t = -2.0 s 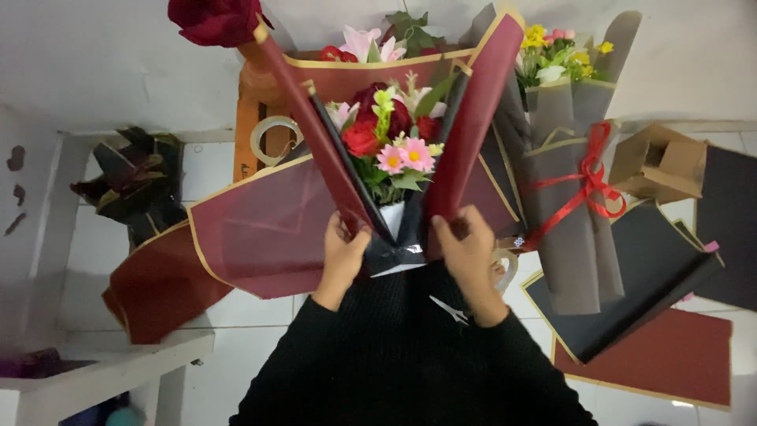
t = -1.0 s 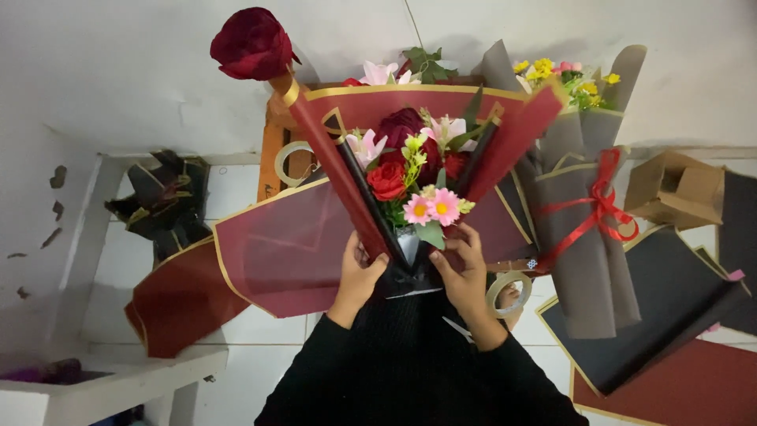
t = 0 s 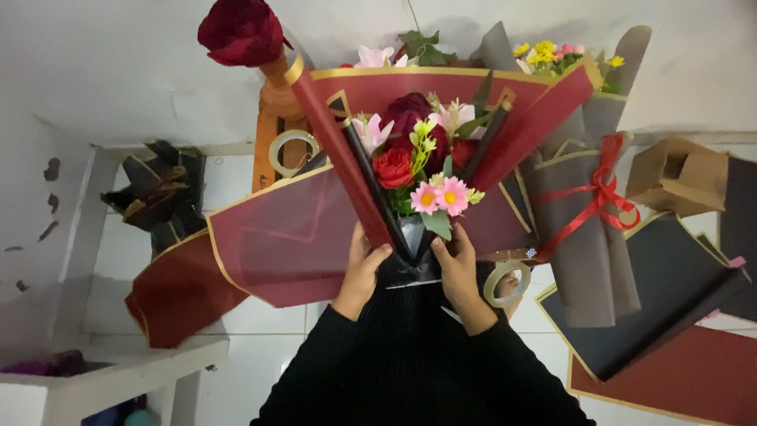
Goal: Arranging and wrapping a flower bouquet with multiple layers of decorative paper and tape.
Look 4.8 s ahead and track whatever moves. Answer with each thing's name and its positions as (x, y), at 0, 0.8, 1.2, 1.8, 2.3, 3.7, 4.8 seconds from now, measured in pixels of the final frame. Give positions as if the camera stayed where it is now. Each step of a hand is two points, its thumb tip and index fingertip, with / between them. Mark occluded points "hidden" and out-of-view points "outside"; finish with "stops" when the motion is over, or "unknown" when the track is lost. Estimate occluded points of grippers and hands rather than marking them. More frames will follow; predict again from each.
flower bouquet in maroon and black paper: (420, 178) (432, 181) (431, 182) (431, 185) (438, 186) (434, 184) (433, 200)
left hand: (394, 247)/(370, 212) (399, 246)/(373, 209) (400, 250)/(375, 213) (398, 255)/(376, 211) (398, 256)/(375, 212) (406, 250)/(391, 220) (395, 268)/(383, 234)
right hand: (432, 237)/(451, 218) (437, 250)/(453, 224) (436, 245)/(448, 221) (430, 251)/(448, 225) (437, 256)/(459, 216) stops

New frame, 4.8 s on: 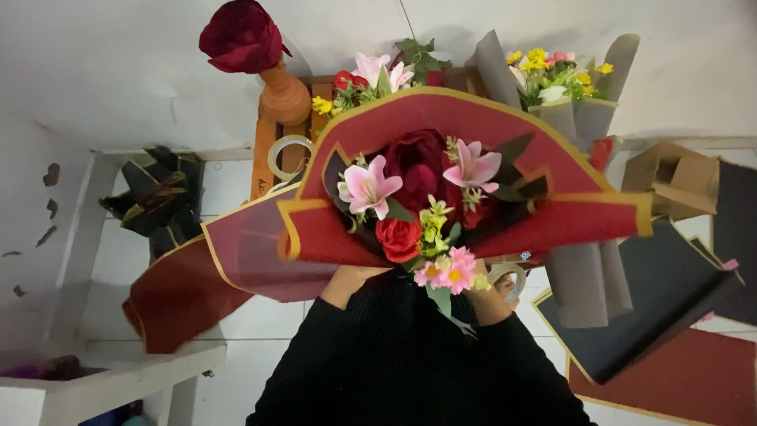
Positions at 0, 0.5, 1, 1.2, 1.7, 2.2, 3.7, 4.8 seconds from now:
flower bouquet in maroon and black paper: (428, 201) (428, 199) (431, 196) (431, 187) (421, 170) stops
left hand: (392, 269)/(380, 236) (388, 269)/(376, 239) (393, 263)/(381, 237) (394, 262)/(383, 236) (404, 240)/(395, 224) (398, 232)/(371, 221) (417, 266)/(428, 228) (416, 264)/(422, 237)
right hand: (430, 258)/(448, 219) (470, 285)/(490, 244) (430, 254)/(450, 217) (429, 254)/(451, 217) (424, 228)/(450, 200) (419, 226)/(450, 211) (436, 248)/(424, 226) (434, 255)/(417, 226)

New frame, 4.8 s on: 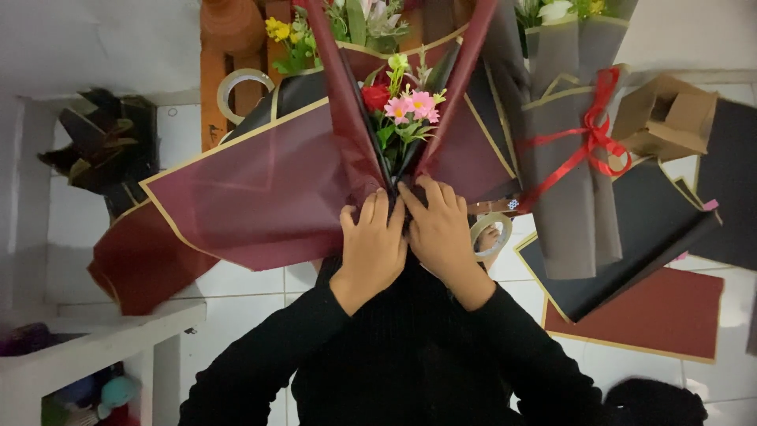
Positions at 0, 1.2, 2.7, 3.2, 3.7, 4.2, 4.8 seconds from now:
right hand: (418, 216)/(398, 185) (406, 211)/(404, 195) (405, 201)/(402, 196) (426, 219)/(414, 205) (435, 222)/(443, 177) (495, 246)/(501, 233) (473, 229)/(502, 220)

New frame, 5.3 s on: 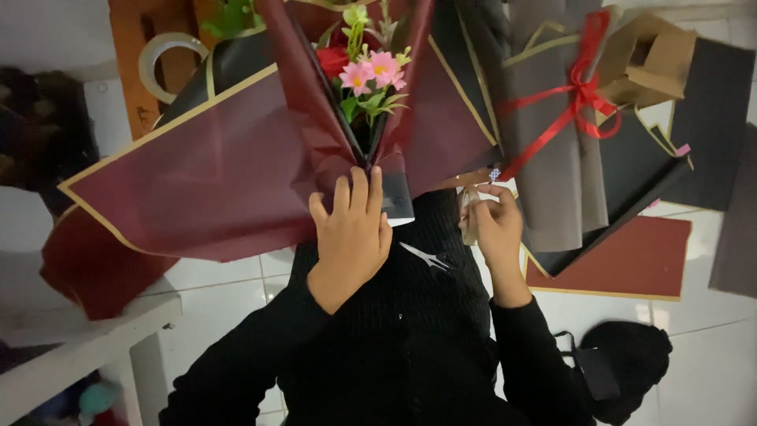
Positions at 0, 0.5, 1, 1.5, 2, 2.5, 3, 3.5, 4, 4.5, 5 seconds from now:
roll of clear tape: (470, 217) (443, 236) (416, 245) (393, 279) (396, 266) (382, 257) (391, 261) (410, 260) (414, 151) (396, 150) (384, 155)
left hand: (383, 213)/(379, 167) (390, 207)/(378, 167) (409, 219)/(374, 171) (396, 224)/(376, 170) (406, 221)/(371, 169) (384, 202)/(374, 169) (405, 228)/(372, 169) (412, 230)/(373, 168) (419, 229)/(373, 170) (410, 219)/(381, 174) (423, 227)/(383, 172)
right hand: (480, 205)/(479, 190) (461, 216)/(455, 209) (424, 219)/(416, 221) (393, 246)/(388, 245) (412, 219)/(408, 215) (417, 215)/(411, 221) (432, 193)/(423, 205) (462, 189)/(456, 198) (434, 137)/(437, 146) (345, 164)/(358, 168) (338, 171)/(349, 169)

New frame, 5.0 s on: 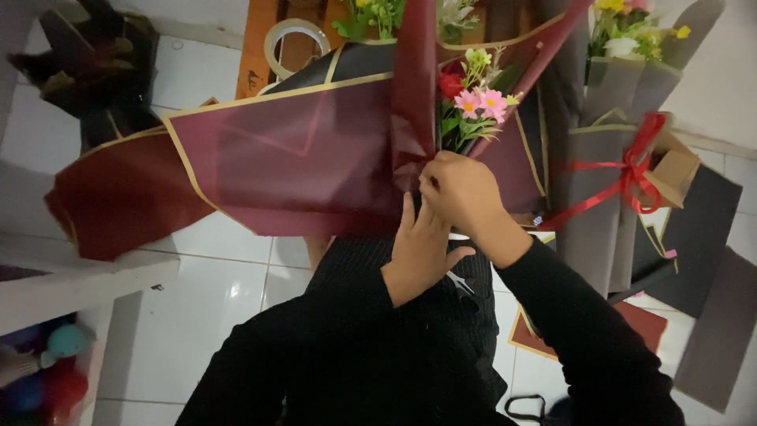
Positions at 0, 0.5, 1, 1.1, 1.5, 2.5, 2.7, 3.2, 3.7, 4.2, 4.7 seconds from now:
roll of clear tape: (500, 181) (488, 183) (498, 185) (499, 187) (467, 210) (493, 197) (497, 196) (508, 191) (518, 187) (531, 187) (481, 168)
left hand: (474, 253)/(455, 195) (469, 247)/(457, 193) (447, 240)/(444, 206) (445, 241)/(442, 211) (449, 244)/(441, 212) (446, 202)/(474, 174) (444, 205)/(468, 173) (439, 196)/(453, 174) (442, 196)/(449, 187) (440, 202)/(450, 186) (444, 200)/(466, 181)
right hand: (423, 182)/(431, 183) (425, 185)/(430, 188) (449, 187)/(430, 185) (454, 188)/(428, 182) (465, 192)/(438, 172) (464, 222)/(462, 201) (469, 219)/(464, 198) (472, 185)/(484, 192) (470, 177)/(468, 185) (466, 184)/(476, 178) (478, 167)/(475, 168)

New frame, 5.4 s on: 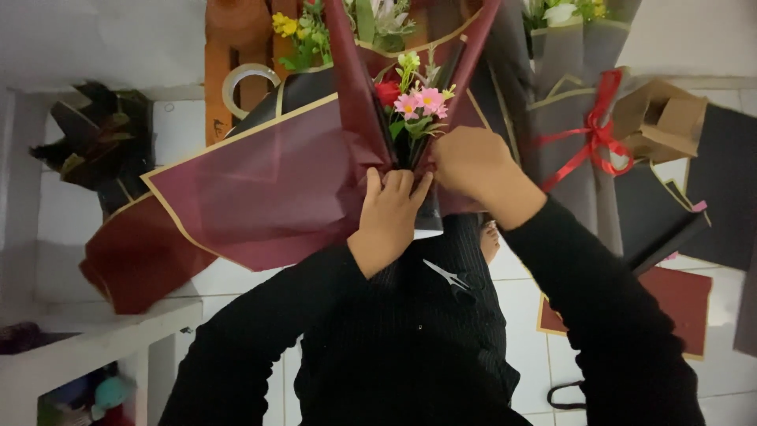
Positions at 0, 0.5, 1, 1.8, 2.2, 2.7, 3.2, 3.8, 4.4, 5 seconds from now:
roll of clear tape: hidden hidden hidden (448, 170) (436, 177) (452, 158) (449, 157) (450, 160) (445, 161) (421, 146)
small black-handled scissors: (452, 278) (452, 278) (452, 278) (452, 278) (452, 278) (456, 272) (462, 216) (451, 206) (475, 197) (499, 165)
left hand: (407, 203)/(430, 172) (406, 237)/(409, 197) (415, 223)/(392, 185) (428, 197)/(437, 179) (433, 181)/(424, 172) (433, 170)/(420, 174) (426, 170)/(414, 169) (428, 171)/(416, 169) (425, 166)/(408, 156) (406, 149)/(387, 144)
right hand: (442, 167)/(454, 165) (444, 164)/(452, 170) (438, 171)/(453, 179) (448, 174)/(447, 172) (439, 179)/(436, 162) (464, 293)/(466, 274) (457, 242)/(471, 213) (445, 221)/(459, 197) (469, 218)/(480, 196) (462, 189)/(465, 174)

